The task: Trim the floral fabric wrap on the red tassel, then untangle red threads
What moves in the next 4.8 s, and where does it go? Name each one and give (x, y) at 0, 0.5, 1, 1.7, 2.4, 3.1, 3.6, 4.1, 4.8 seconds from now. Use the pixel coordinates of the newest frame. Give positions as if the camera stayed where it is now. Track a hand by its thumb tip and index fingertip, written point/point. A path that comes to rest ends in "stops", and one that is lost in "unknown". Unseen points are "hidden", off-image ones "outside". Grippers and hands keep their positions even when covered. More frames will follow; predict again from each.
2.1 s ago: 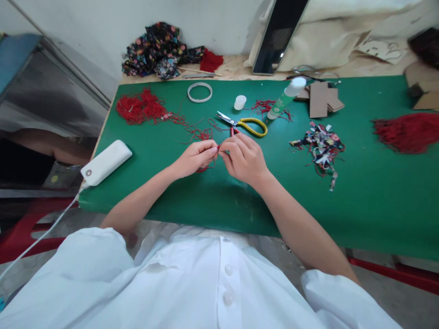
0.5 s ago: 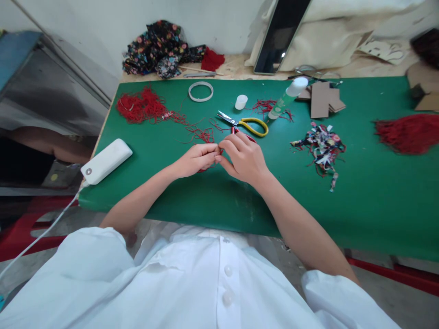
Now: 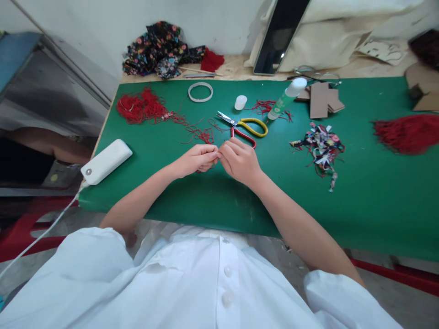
red thread tassel bundle: (213, 157) (215, 157) (212, 155) (211, 160) (214, 164) (214, 162) (177, 193) (197, 171) (195, 163)
small tangle of loose red threads: (202, 133) (202, 133) (202, 133) (202, 133) (202, 133) (202, 133) (202, 133) (205, 141) (211, 142)
left hand: (226, 153)/(213, 161) (224, 149)/(216, 163) (207, 143)/(201, 151) (204, 151)/(199, 148) (224, 150)/(212, 165) (227, 158)/(217, 167) (170, 175)/(167, 178) (196, 156)/(183, 169) (199, 139)/(185, 154)
right hand: (217, 152)/(222, 160) (219, 152)/(223, 162) (220, 152)/(223, 160) (218, 154)/(224, 162) (217, 157)/(224, 166) (220, 154)/(226, 163) (209, 154)/(208, 146) (212, 153)/(214, 152) (216, 149)/(212, 143)

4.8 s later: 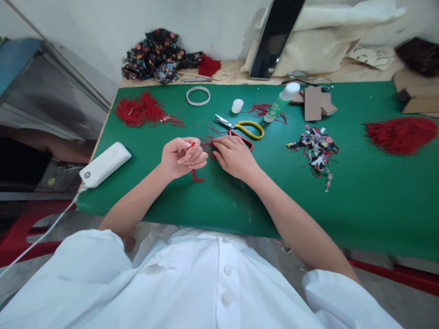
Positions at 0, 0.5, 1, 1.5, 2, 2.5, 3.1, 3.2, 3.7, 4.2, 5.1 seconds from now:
red thread tassel bundle: (193, 164) (200, 165) (200, 161) (198, 157) (203, 158) (204, 161) (205, 160) (202, 160) (190, 147) (186, 140) (193, 144)
left hand: (197, 142)/(183, 156) (216, 145)/(211, 153) (208, 142)/(208, 149) (204, 138)/(204, 146) (213, 147)/(208, 156) (218, 147)/(213, 157) (221, 146)/(213, 158) (218, 142)/(211, 154) (191, 119)/(190, 133) (181, 113)/(181, 129) (195, 128)/(195, 137)
right hand: (214, 151)/(210, 145) (229, 137)/(226, 138) (217, 148)/(216, 149) (218, 148)/(216, 147) (216, 146)/(217, 153) (216, 150)/(218, 157) (219, 148)/(217, 152) (214, 151)/(212, 154) (207, 165)/(213, 170) (219, 170)/(223, 168) (220, 156)/(220, 154)

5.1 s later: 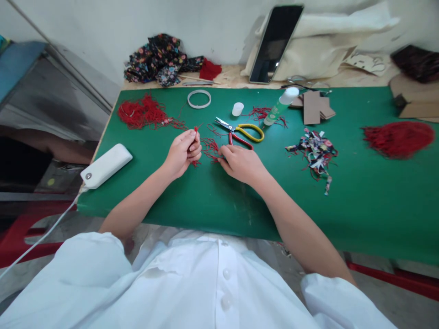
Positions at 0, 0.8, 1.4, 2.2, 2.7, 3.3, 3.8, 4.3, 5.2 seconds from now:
red thread tassel bundle: (194, 146) (197, 150) (202, 161) (202, 155) (204, 160) (205, 160) (205, 161) (202, 160) (209, 159)
left hand: (197, 131)/(196, 140) (202, 135)/(201, 144) (211, 146)/(209, 153) (209, 139)/(206, 150) (216, 145)/(210, 155) (217, 145)/(211, 156) (219, 145)/(211, 157) (213, 142)/(209, 152) (221, 150)/(215, 160)
right hand: (220, 158)/(221, 156) (224, 147)/(225, 151) (218, 151)/(222, 154) (215, 157)/(215, 157) (215, 152)/(213, 154) (217, 152)/(219, 155) stops

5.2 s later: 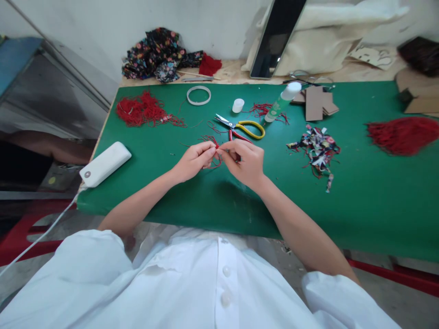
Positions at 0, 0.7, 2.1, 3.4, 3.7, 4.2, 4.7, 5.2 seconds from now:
red thread tassel bundle: (209, 156) (199, 149) (190, 144) (207, 155) stops
left hand: (221, 147)/(215, 158) (204, 123)/(199, 141) (196, 120)/(194, 134) (219, 144)/(211, 155) (216, 146)/(212, 157) (216, 147)/(213, 157) (216, 147)/(214, 158) (213, 140)/(207, 153)
right hand: (219, 149)/(219, 153) (207, 167)/(206, 163) (210, 156)/(210, 158) (216, 150)/(218, 149) (217, 148)/(218, 151) (219, 147)/(219, 151) (220, 146)/(220, 152) (208, 157)/(208, 143)

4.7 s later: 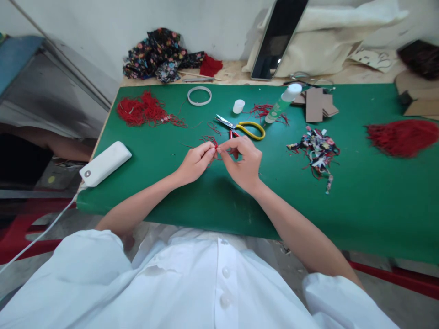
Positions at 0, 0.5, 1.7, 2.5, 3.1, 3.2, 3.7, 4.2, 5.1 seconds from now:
red thread tassel bundle: (209, 154) (207, 152) (196, 151) stops
left hand: (217, 147)/(214, 158) (214, 140)/(208, 153) (195, 120)/(191, 137) (191, 120)/(190, 136) (194, 122)/(193, 138) (195, 122)/(193, 138) (196, 123)/(193, 139) (197, 124)/(195, 139) (199, 125)/(196, 140)
right hand: (221, 147)/(221, 153) (208, 157)/(208, 144) (214, 157)/(213, 153) (220, 152)/(217, 154) (220, 151)/(217, 151) (220, 153)/(216, 153) (218, 155)/(212, 154) (220, 153)/(213, 153) (218, 142)/(216, 146)

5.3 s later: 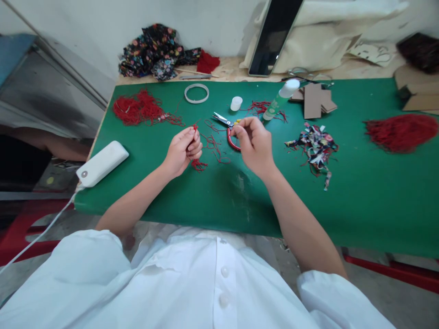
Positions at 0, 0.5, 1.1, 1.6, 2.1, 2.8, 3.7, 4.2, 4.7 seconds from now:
red thread tassel bundle: (194, 150) (197, 152) (199, 156) (200, 154) (201, 157) stops
left hand: (198, 125)/(194, 140) (205, 131)/(200, 144) (205, 141)/(204, 150) (207, 139)/(204, 148) (212, 142)/(207, 152) stops
right hand: (234, 123)/(233, 132) (226, 133)/(234, 135) (211, 157)/(218, 150) (210, 160)/(214, 155) (214, 150)/(210, 152) (211, 150)/(213, 152) (211, 151)/(213, 151) (213, 149)/(216, 155) (215, 147)/(217, 153)

